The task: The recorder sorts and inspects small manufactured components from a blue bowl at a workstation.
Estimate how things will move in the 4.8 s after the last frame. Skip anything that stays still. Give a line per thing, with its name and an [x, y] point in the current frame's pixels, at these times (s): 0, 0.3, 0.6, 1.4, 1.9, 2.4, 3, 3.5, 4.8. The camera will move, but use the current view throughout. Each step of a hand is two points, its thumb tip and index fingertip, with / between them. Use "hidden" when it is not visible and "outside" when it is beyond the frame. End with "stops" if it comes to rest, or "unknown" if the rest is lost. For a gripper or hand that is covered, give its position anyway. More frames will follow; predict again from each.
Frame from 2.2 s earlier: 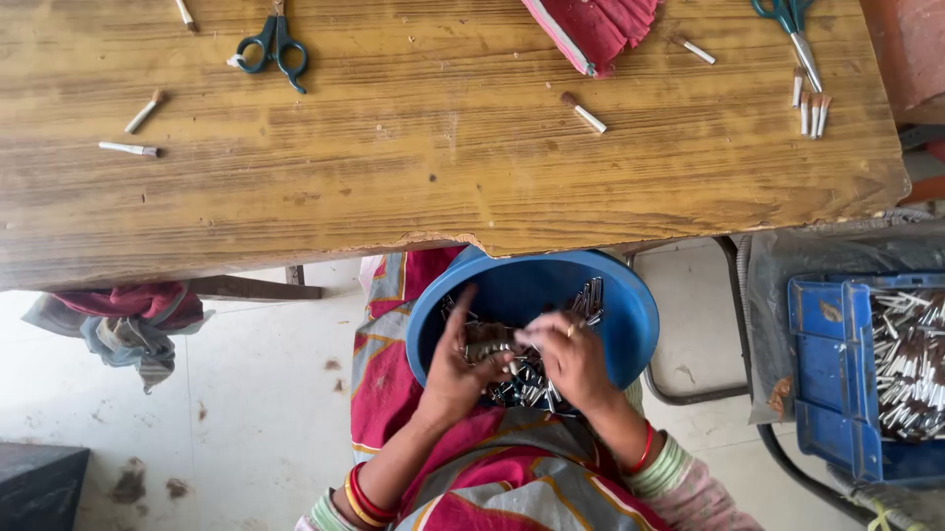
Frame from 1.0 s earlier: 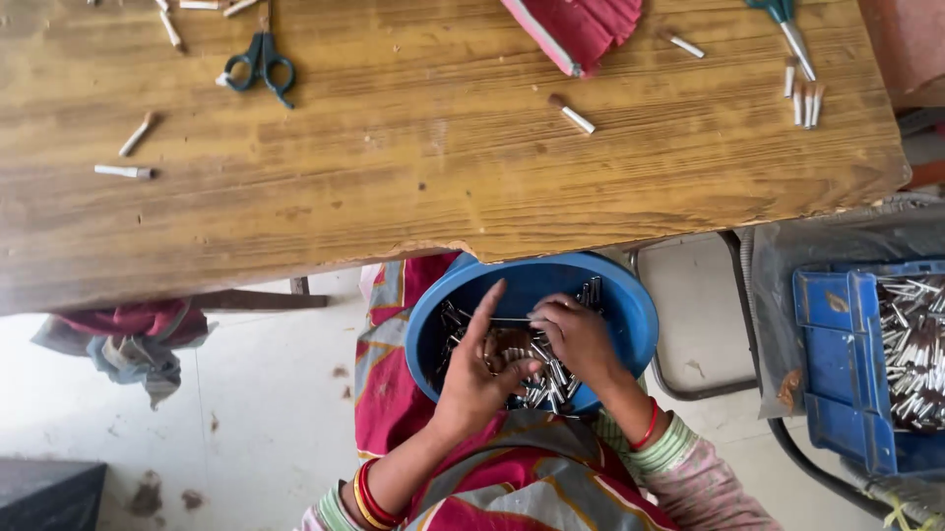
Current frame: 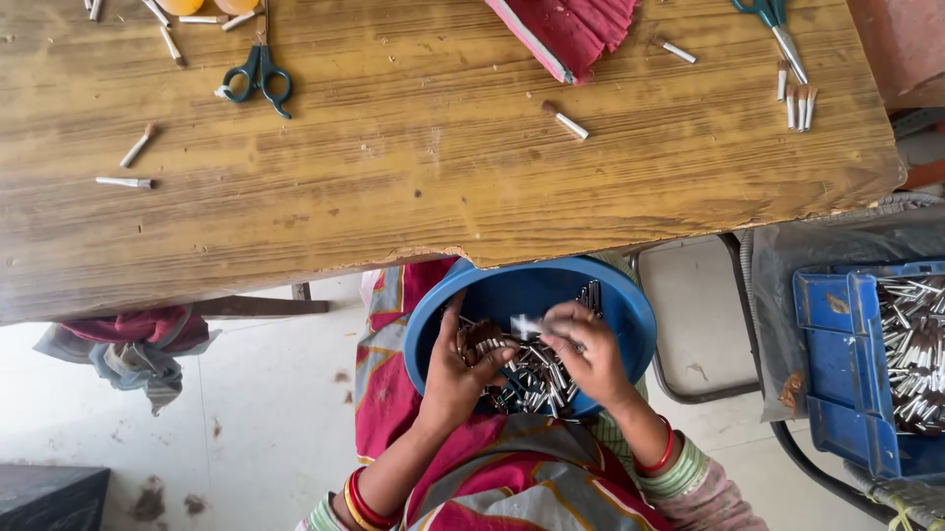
small metal comb: [537, 329] [522, 339] [519, 353] [508, 326] [508, 326] [506, 334] [510, 336] [512, 354] hidden
bunch of small brush heads: [487, 345] [492, 346] [489, 346] [523, 371] [494, 402] [484, 373] [503, 367] [493, 358] [503, 357]
left hand: [508, 354]/[461, 288] [520, 355]/[465, 283] [511, 363]/[477, 287] [517, 361]/[527, 329] [501, 388]/[503, 367] [486, 356]/[482, 328] [526, 382]/[480, 296] [521, 369]/[490, 299] [519, 364]/[512, 325]
right hand: [545, 336]/[541, 328] [547, 332]/[538, 330] [540, 344]/[533, 340] [527, 391]/[511, 350] [485, 420]/[459, 362] [526, 343]/[516, 331] [531, 343]/[518, 325] [543, 341]/[529, 339] [526, 356]/[535, 362]

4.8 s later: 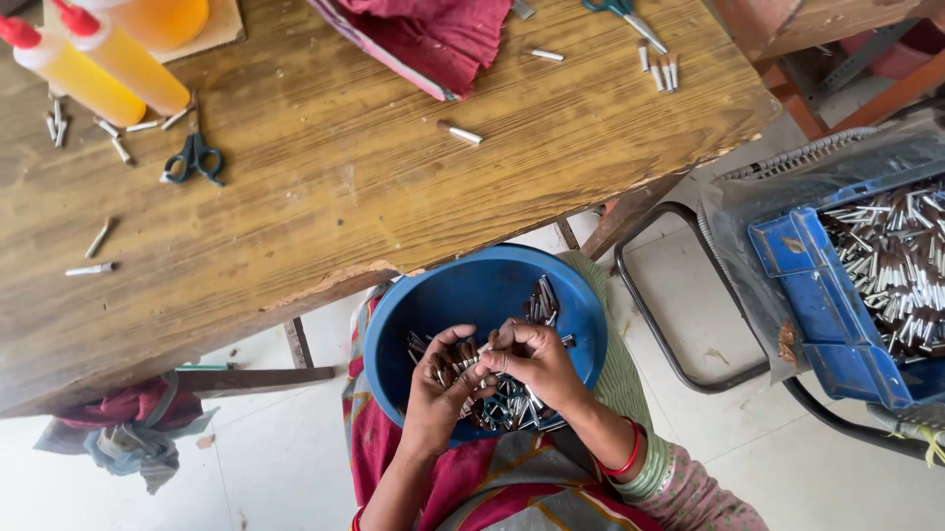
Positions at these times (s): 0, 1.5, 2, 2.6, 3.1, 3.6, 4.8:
bunch of small brush heads: hidden hidden [459, 356] [472, 331] [472, 344] [504, 359] [471, 333]
left hand: [483, 364]/[472, 330] [539, 319]/[513, 263] [492, 387]/[472, 348] [491, 345]/[494, 324] [479, 348]/[463, 306] unknown

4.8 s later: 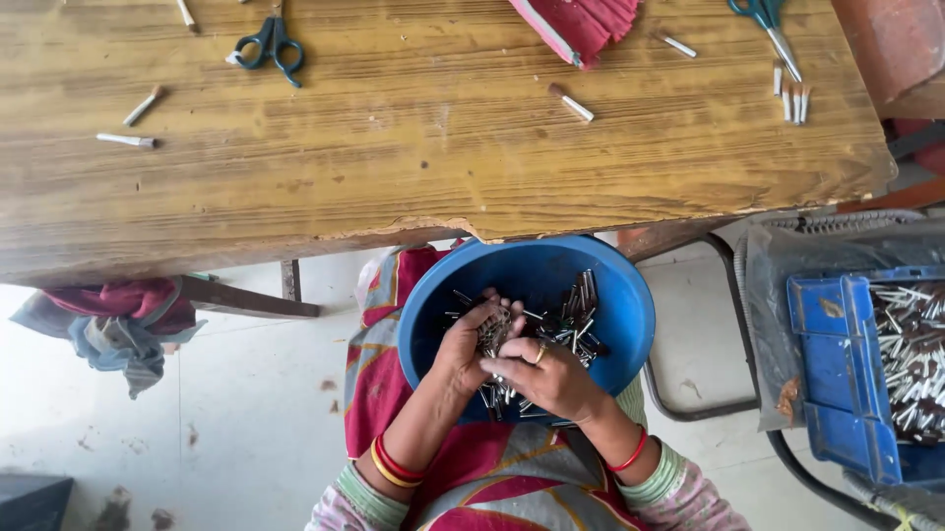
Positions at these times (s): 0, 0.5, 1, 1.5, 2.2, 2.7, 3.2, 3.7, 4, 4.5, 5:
bunch of small brush heads: [495, 330] [515, 343] [515, 360] [534, 357] [558, 315] [523, 351] [513, 332] [523, 313] [504, 342] [511, 349] [523, 355]
left hand: [492, 307]/[492, 296] [533, 356]/[528, 317] [517, 338]/[517, 319] [535, 375]/[531, 304] [523, 368]/[547, 324] [530, 377]/[524, 282] [536, 343]/[494, 273] [532, 347]/[492, 270] [522, 339]/[518, 313] [524, 357]/[527, 323] [535, 372]/[533, 316]
right hand: [506, 388]/[498, 363] [501, 386]/[489, 320] [499, 378]/[494, 321] [515, 360]/[532, 348] [578, 268]/[567, 291] [512, 339]/[527, 343] [537, 351]/[512, 328] [516, 337]/[508, 322] [532, 332]/[538, 312] [498, 398]/[490, 317] [523, 343]/[543, 347]

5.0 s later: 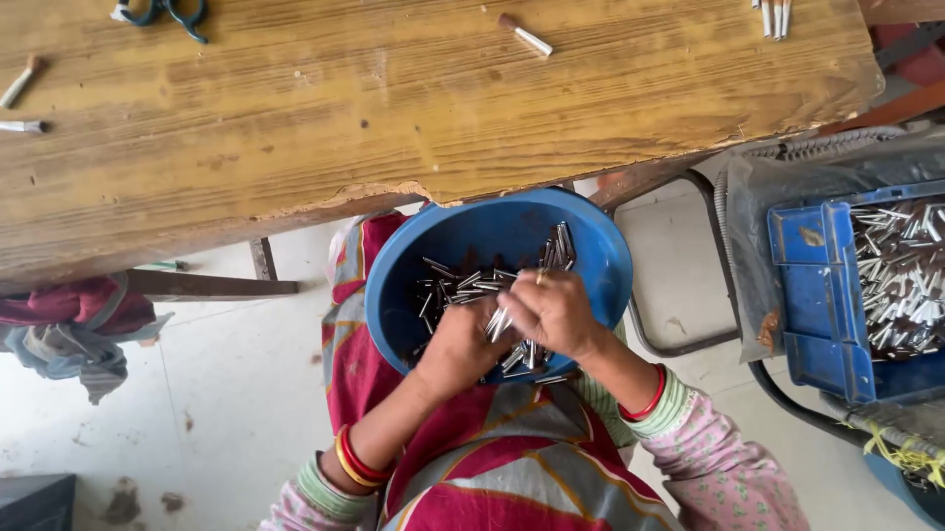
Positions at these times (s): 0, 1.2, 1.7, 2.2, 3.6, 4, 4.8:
bunch of small brush heads: [499, 320] [455, 330] [477, 341] [433, 359] [462, 315] [465, 307] [479, 329]
left hand: [514, 336]/[506, 278] [458, 314]/[465, 300] [478, 329]/[477, 305] [432, 325]/[432, 304] [494, 330]/[444, 243] [485, 322]/[430, 246] [478, 297]/[475, 283]
right hand: [497, 307]/[518, 309] [500, 323]/[510, 306] [468, 380]/[455, 290] [487, 329]/[486, 313] [500, 295]/[492, 290] [504, 296]/[493, 293] [479, 321]/[456, 287]

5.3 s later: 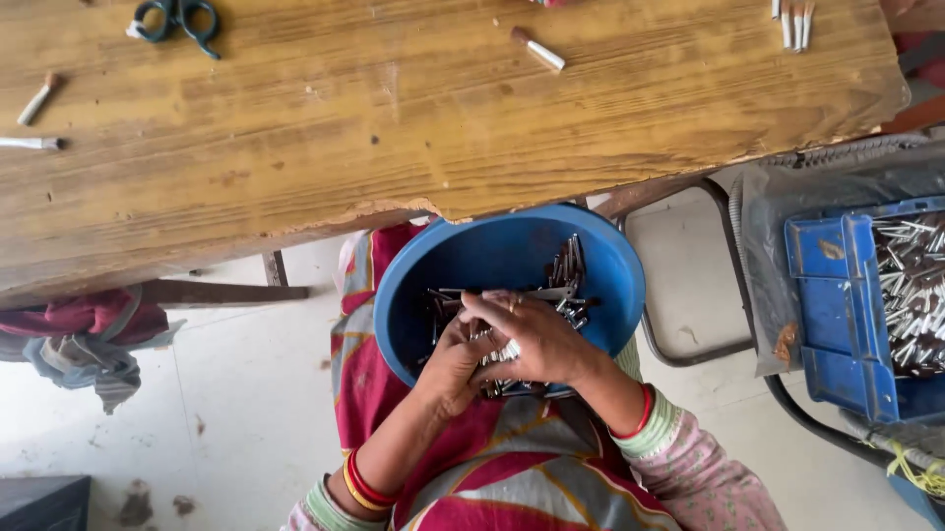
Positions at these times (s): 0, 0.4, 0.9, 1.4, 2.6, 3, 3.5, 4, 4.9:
small metal comb: [517, 294] [504, 303] [483, 308] [510, 312] [490, 291] [503, 319] [502, 301] [493, 300] [500, 305]
bunch of small brush heads: [499, 348] [472, 344] [474, 325] [473, 317] [474, 326] [460, 320] [457, 317] [484, 328] [483, 385]
left hand: [504, 333]/[504, 306] [471, 323]/[471, 295] [488, 344]/[439, 264] [493, 335]/[441, 256] [501, 341]/[446, 256] [501, 335]/[445, 250] [502, 330]/[447, 248] [509, 340]/[465, 262] [487, 359]/[493, 327]
right hand: [478, 387]/[469, 296] [514, 304]/[511, 287] [520, 307]/[507, 306] [532, 299]/[518, 299] [533, 295]/[516, 287] [534, 294]/[525, 295] [523, 289]/[512, 285] [522, 292]/[512, 287] [471, 386]/[454, 347]

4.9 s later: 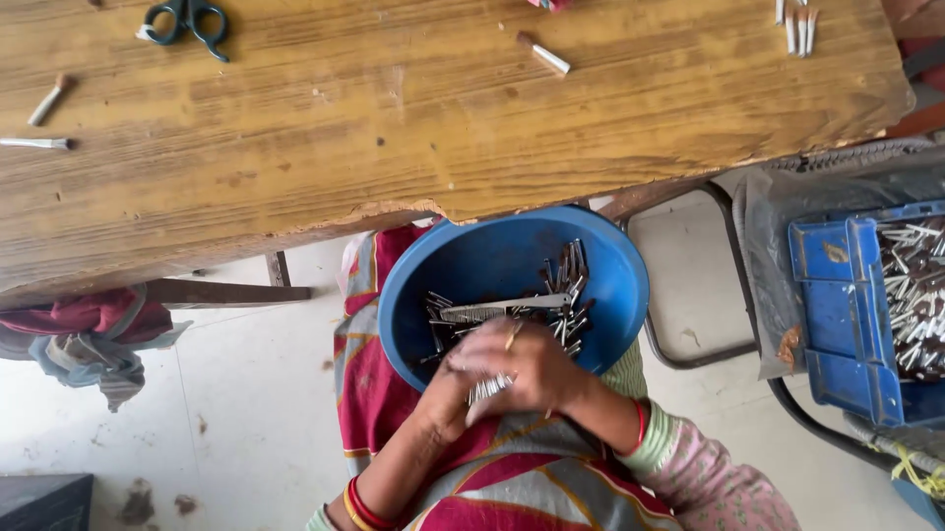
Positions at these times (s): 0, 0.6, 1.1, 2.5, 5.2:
small metal comb: [505, 307] [490, 297] [498, 326] [504, 329] hidden
bunch of small brush heads: [489, 386] [463, 331] [453, 332] [469, 319] [483, 334]
left hand: [492, 361]/[498, 329] [459, 311]/[456, 275] [492, 344]/[451, 260] [493, 333]/[438, 249] [480, 329]/[489, 304]
right hand: [477, 388]/[460, 348] [513, 305]/[506, 294] [525, 305]/[509, 300] [534, 299]/[520, 299] [493, 343]/[475, 308]

